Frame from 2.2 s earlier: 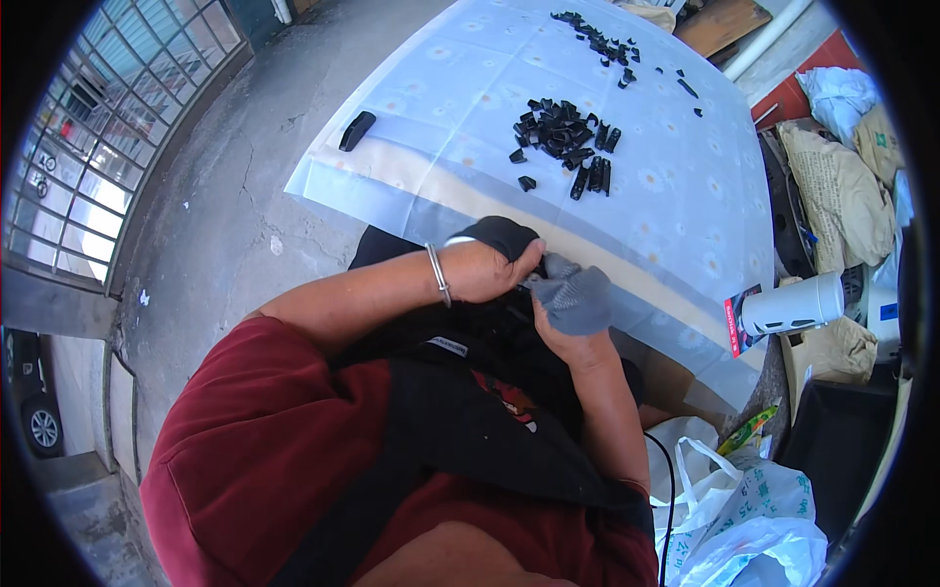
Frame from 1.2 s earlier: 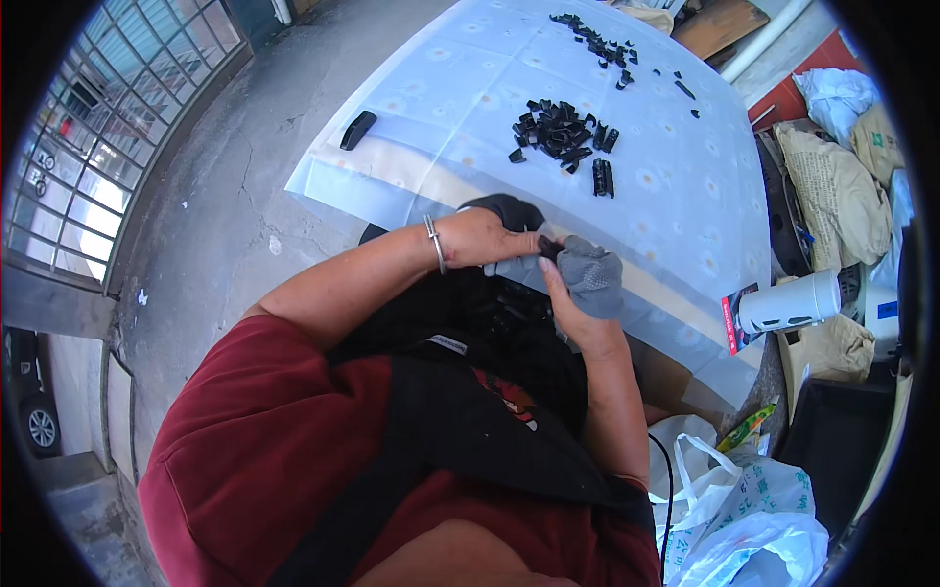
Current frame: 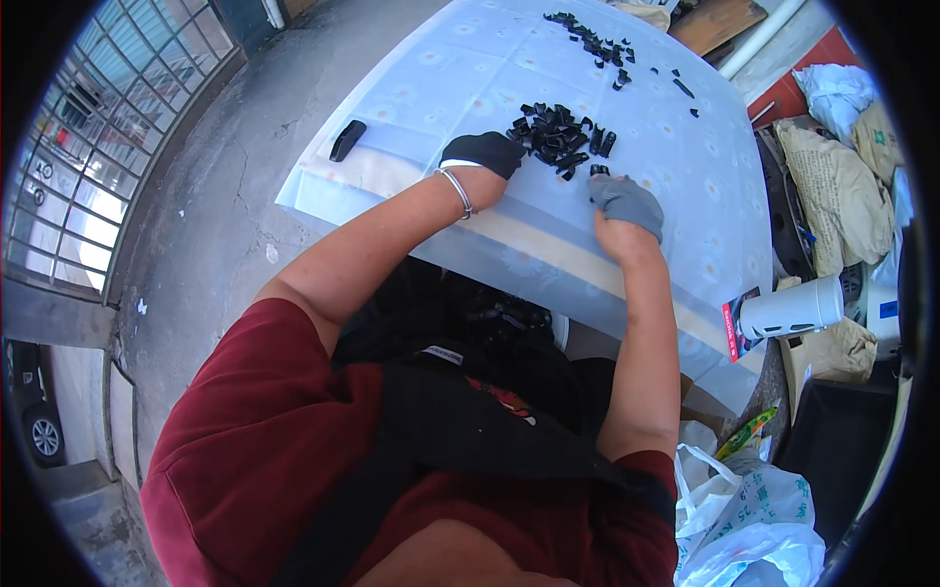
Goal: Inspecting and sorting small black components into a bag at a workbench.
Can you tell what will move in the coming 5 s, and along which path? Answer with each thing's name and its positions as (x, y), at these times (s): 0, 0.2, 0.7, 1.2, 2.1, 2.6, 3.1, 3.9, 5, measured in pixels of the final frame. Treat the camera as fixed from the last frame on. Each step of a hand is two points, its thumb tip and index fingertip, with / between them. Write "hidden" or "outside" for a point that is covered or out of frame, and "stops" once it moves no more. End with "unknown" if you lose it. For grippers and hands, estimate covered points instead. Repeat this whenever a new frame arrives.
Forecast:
long black plastic component: (595, 170) (594, 191) (589, 247) hidden hidden hidden hidden hidden (538, 234)
long black plastic component: (604, 172) (598, 179) (607, 211) (613, 219) stops
left hand: (509, 164)/(512, 155) (508, 172)/(516, 165) (518, 227)/(521, 204) (518, 248)/(518, 227) (409, 371)/(416, 354) (402, 367)/(403, 349) (418, 368)/(415, 360) (416, 370)/(411, 360) (532, 232)/(539, 203)
right hand: (608, 203)/(598, 187) (604, 212)/(597, 192) (606, 243)/(608, 231) (580, 275)/(577, 264) (474, 408)/(470, 405) (511, 386)/(511, 368) (480, 392)/(477, 386) (466, 376)/(464, 363) (534, 244)/(542, 227)

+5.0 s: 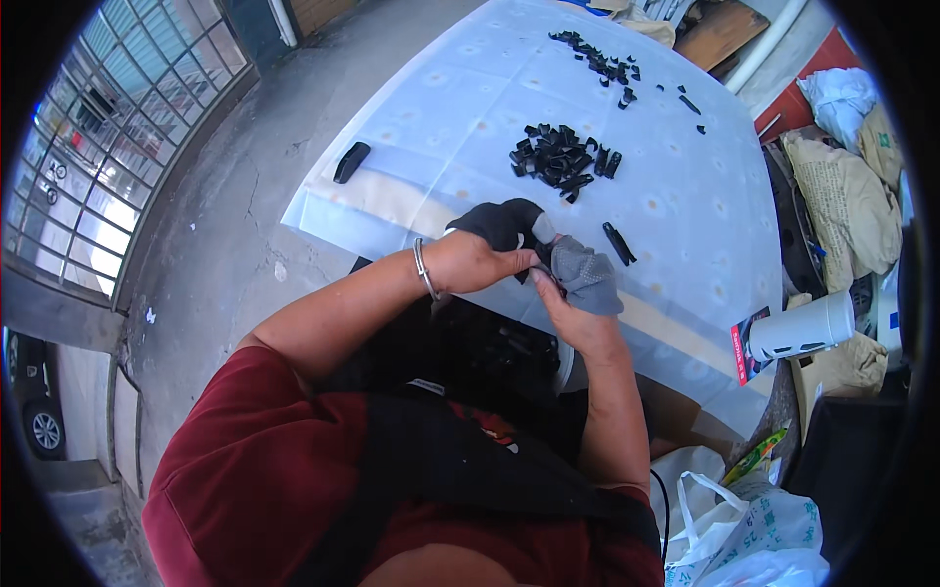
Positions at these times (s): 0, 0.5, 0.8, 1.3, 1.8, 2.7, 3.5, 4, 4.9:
long black plastic component: (540, 260) (564, 242) (564, 252) hidden hidden hidden hidden hidden hidden
long black plastic component: (618, 244) (618, 244) (618, 244) (618, 244) (618, 244) (618, 244) (612, 230) (605, 223) (563, 250)
left hand: (536, 257)/(544, 227) (561, 221)/(557, 235) (553, 220)/(540, 242) (566, 241)/(546, 255) outside/(650, 551) (609, 552)/(652, 483) (506, 171)/(502, 155) (521, 178)/(518, 158) (551, 249)/(549, 219)
right hand: (539, 269)/(547, 251) (559, 249)/(566, 229) (572, 269)/(579, 254) (548, 281)/(558, 262) (546, 294)/(549, 284) (541, 301)/(542, 286) (610, 250)/(622, 232) (607, 238)/(611, 228) (557, 264)/(563, 244)

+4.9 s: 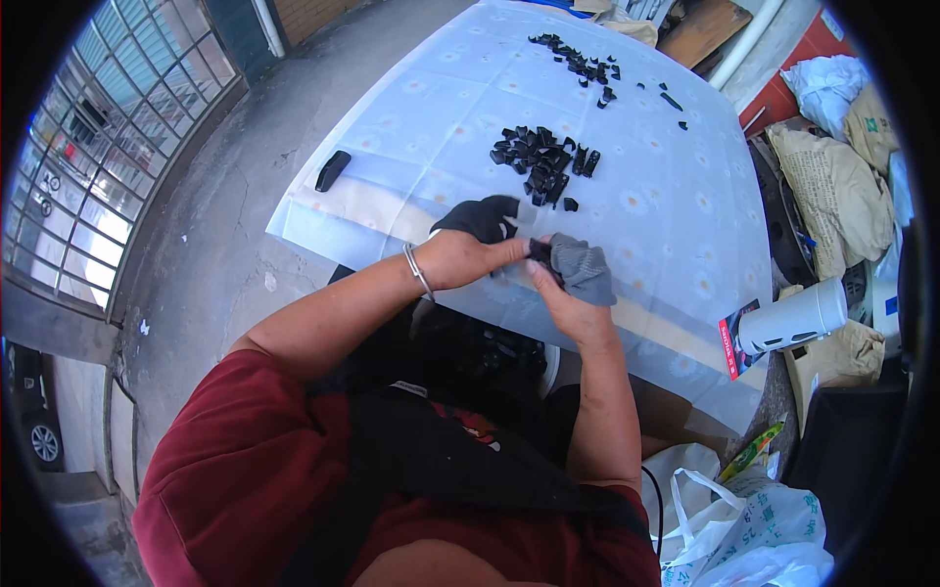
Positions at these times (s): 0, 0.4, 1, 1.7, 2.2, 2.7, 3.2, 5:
long black plastic component: hidden hidden hidden hidden (584, 250) (544, 252) (550, 254) hidden
left hand: (527, 250)/(526, 221) (515, 222)/(514, 249) (530, 255)/(514, 263) (527, 194)/(533, 176) (532, 197)/(526, 190) (541, 260)/(553, 215) (533, 223)/(533, 251) (482, 196)/(487, 182)
right hand: (534, 265)/(540, 245) (544, 271)/(551, 254) (520, 288)/(523, 276) (566, 205)/(566, 195) (598, 251)/(607, 235) (552, 270)/(557, 252) (557, 269)/(564, 257) (607, 258)/(605, 241)

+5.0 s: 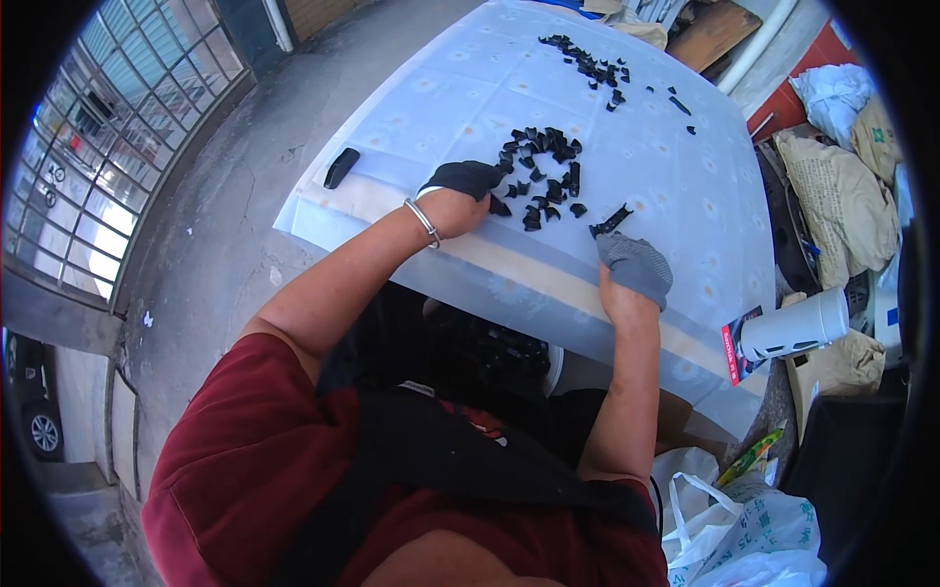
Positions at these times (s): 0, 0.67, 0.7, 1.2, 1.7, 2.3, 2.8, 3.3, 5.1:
long black plastic component: hidden (563, 236) (559, 238) (547, 263) (544, 268) hidden hidden hidden hidden
long black plastic component: (617, 219) (617, 219) (617, 219) (617, 219) (617, 219) (617, 219) (582, 240) (541, 264) (528, 277)
left hand: (487, 196)/(493, 182) (477, 196)/(487, 187) (478, 196)/(486, 185) (530, 241)/(539, 261) (531, 235)/(519, 259) (508, 267)/(488, 261) (505, 221)/(506, 209) (538, 252)/(539, 262) (522, 248)/(532, 272)
right hand: (611, 259)/(609, 242) (569, 263)/(573, 248) (563, 264)/(567, 249) (529, 276)/(538, 258) (552, 286)/(559, 269) (530, 293)/(530, 281) (619, 242)/(614, 229) (536, 279)/(542, 264) (528, 292)/(534, 286)

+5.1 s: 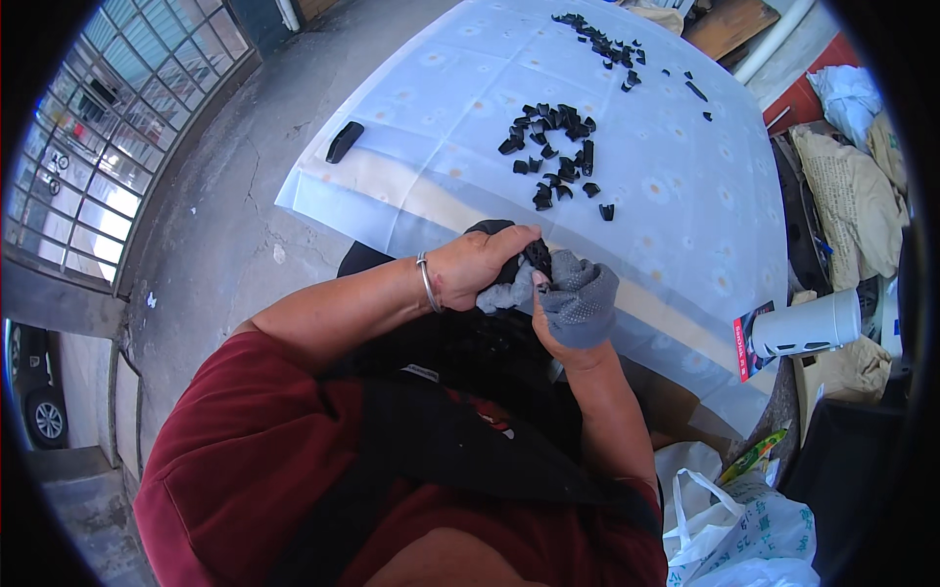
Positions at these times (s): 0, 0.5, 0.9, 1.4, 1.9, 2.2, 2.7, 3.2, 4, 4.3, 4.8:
long black plastic component: (587, 157) (587, 157) (587, 157) (587, 157) (587, 157) (587, 157) (587, 157) (587, 157) (587, 157) (611, 185) (645, 233)
left hand: (533, 228)/(543, 253) (528, 213)/(517, 240) (534, 222)/(516, 243) (541, 236)/(535, 264) (542, 239)/(524, 265) (546, 250)/(526, 268) (526, 239)/(539, 268) (530, 233)/(513, 254) (525, 216)/(519, 199) (540, 198)/(549, 192) (540, 194)/(542, 180)
right hand: (538, 274)/(545, 268) (541, 277)/(553, 264) (548, 276)/(552, 265) (532, 277)/(539, 266) (545, 276)/(553, 269) (540, 279)/(553, 278) (536, 277)/(550, 277) (542, 286)/(553, 271) (617, 201)/(609, 180) (608, 178)/(604, 164) (639, 243)/(652, 223)

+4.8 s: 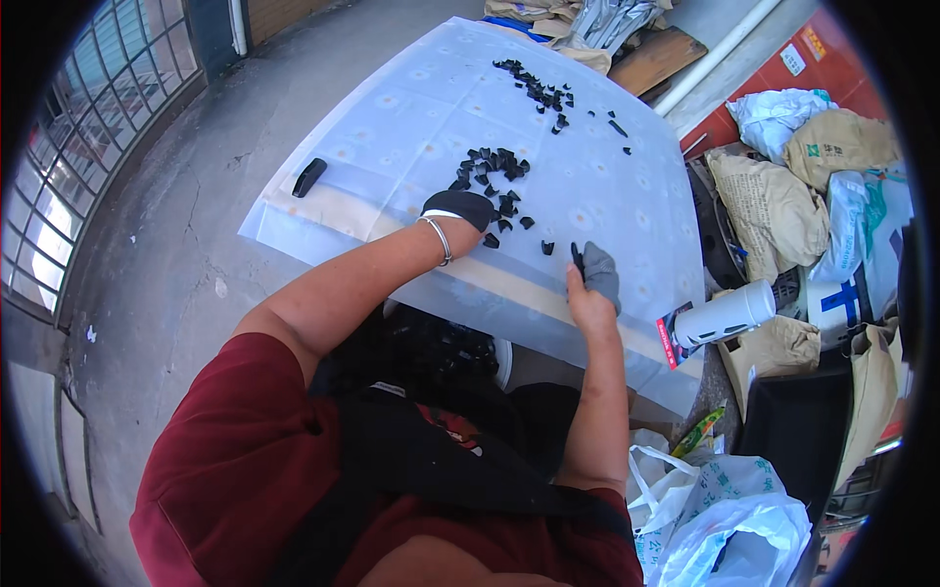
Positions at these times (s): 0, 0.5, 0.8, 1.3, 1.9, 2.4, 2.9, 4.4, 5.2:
long black plastic component: (576, 257) (526, 313) (491, 350) (496, 377) hidden hidden hidden hidden hidden
white woven sack: (737, 546) (737, 546) (737, 546) (737, 546) (737, 546) (737, 546) (722, 547) (669, 507) (680, 515)
left hand: (481, 228)/(483, 215) (469, 246)/(475, 228) (491, 336)/(500, 325) (488, 311)/(491, 315) (509, 353)/(494, 358) (509, 362)/(480, 373) (699, 543)/(701, 531) (670, 521)/(681, 502) (701, 553)/(719, 544)
right hand: (569, 266)/(580, 248) (525, 318)/(528, 303) (493, 353)/(498, 333) (512, 365)/(514, 355) (497, 387)/(504, 368) (503, 422)/(511, 409) outside (705, 506)/(719, 501) (724, 540)/(726, 535)

